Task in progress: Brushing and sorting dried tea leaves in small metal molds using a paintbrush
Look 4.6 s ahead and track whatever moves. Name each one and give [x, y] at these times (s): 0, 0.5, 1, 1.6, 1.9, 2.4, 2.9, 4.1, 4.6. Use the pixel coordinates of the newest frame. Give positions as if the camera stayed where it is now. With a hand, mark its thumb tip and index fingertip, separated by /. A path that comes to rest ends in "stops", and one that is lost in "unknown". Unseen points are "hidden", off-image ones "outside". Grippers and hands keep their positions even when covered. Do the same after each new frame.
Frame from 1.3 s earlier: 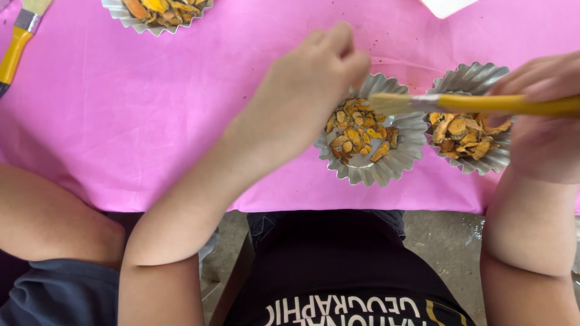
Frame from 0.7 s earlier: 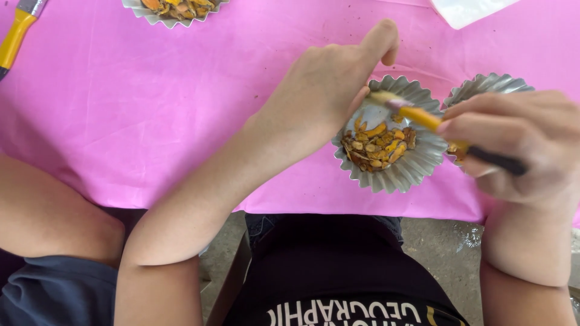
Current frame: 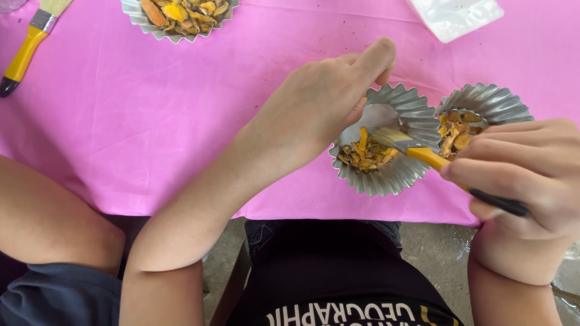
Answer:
yellow-handled paintbrush: [441, 165] [428, 180] [472, 157] [418, 145] [444, 149] [437, 136] [447, 139] [459, 120] [493, 123]
left hand: [347, 107]/[373, 87] [350, 102]/[372, 88] [341, 100]/[371, 86] [343, 94]/[368, 84] [344, 92]/[367, 83] [354, 93]/[369, 86] [352, 93]/[368, 89] [342, 91]/[363, 87] [332, 101]/[350, 87]
right hand: [477, 211]/[447, 167] [459, 225]/[435, 189] [506, 191]/[477, 149] [439, 184]/[429, 154] [475, 203]/[451, 164] [459, 183]/[443, 149] [472, 172]/[454, 136] [496, 154]/[461, 125] outside/[517, 113]

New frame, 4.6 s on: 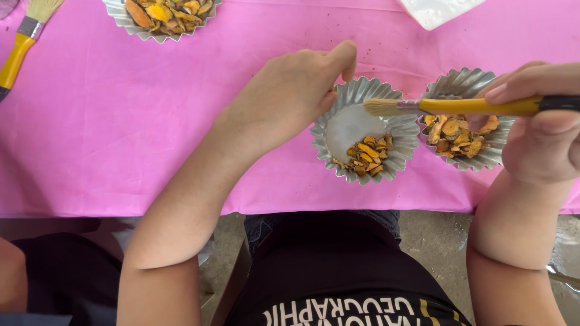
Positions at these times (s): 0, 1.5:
yellow-handled paintbrush: [480, 106] [499, 115]
left hand: [320, 92]/[337, 77] [355, 138]/[356, 139]
right hand: [566, 121]/[504, 95] outside/[538, 115]

